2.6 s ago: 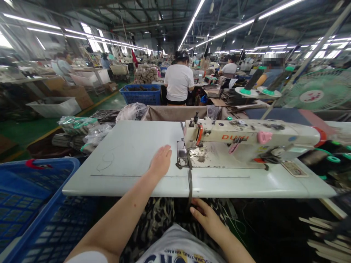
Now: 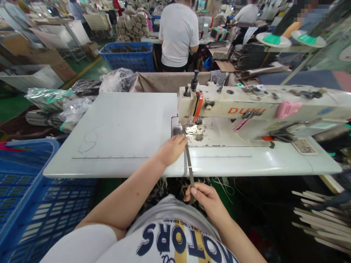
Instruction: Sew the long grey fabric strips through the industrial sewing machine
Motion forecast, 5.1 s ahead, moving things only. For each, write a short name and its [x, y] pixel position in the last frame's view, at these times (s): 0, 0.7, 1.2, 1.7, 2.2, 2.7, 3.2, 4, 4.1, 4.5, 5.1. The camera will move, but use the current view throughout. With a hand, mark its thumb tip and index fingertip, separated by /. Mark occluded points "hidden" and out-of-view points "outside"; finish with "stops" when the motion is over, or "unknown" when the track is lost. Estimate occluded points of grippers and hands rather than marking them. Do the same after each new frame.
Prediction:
right hand: [190, 188]/[187, 195] [190, 188]/[186, 199] [190, 188]/[187, 200] [188, 191]/[189, 196] [188, 181]/[186, 186] [189, 185]/[186, 193] [190, 185]/[188, 195] [188, 185]/[188, 187] [189, 183]/[187, 181] [191, 186]/[188, 192] [190, 186]/[189, 197]

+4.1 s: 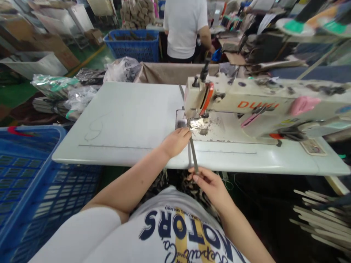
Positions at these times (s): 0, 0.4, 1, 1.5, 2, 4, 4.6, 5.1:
right hand: [193, 176]/[190, 174] [194, 179]/[191, 185] [194, 179]/[192, 189] [193, 180]/[192, 191] [191, 183]/[192, 188] [194, 183]/[194, 189] unknown

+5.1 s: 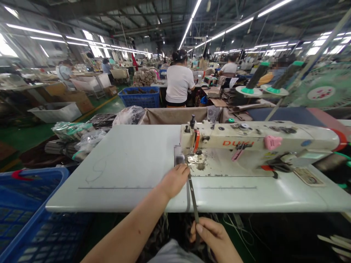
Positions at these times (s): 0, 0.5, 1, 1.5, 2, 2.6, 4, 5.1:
right hand: [195, 223]/[192, 236] [195, 223]/[194, 240] [191, 230]/[194, 240] [193, 221]/[189, 230] stops

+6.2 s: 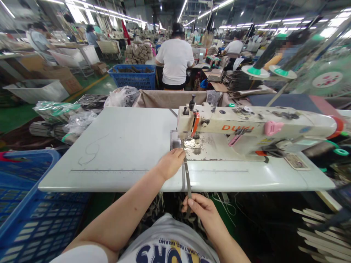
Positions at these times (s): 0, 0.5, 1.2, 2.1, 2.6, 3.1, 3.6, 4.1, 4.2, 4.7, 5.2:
right hand: [187, 198]/[184, 205] [188, 198]/[186, 210] [185, 199]/[183, 200] [189, 201]/[185, 212] [189, 200]/[187, 212] [185, 205]/[187, 211] [187, 197]/[184, 201] [188, 199]/[185, 206] [188, 199]/[185, 207] [189, 198]/[187, 210] [185, 205]/[187, 211]

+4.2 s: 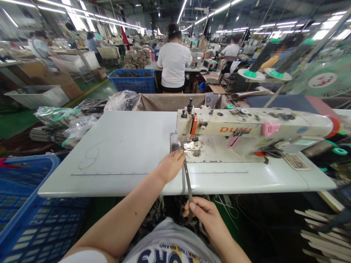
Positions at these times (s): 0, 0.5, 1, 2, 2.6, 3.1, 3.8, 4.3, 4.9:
right hand: [188, 202]/[185, 210] [189, 201]/[187, 213] [185, 208]/[187, 214] [187, 205]/[185, 215] [188, 204]/[186, 216] [186, 205]/[187, 208] [187, 182]/[184, 185] [187, 198]/[185, 202] [194, 202]/[190, 197]

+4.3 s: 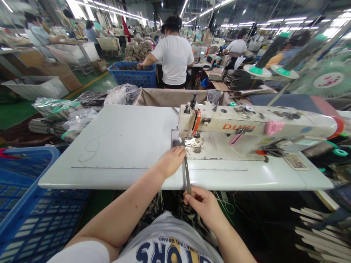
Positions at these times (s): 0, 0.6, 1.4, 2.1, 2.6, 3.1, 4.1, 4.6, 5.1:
right hand: [186, 193]/[184, 197] [193, 197]/[189, 192] [192, 198]/[189, 214] [188, 201]/[187, 213] [189, 195]/[186, 194] [189, 200]/[186, 206] [188, 202]/[188, 212] unknown

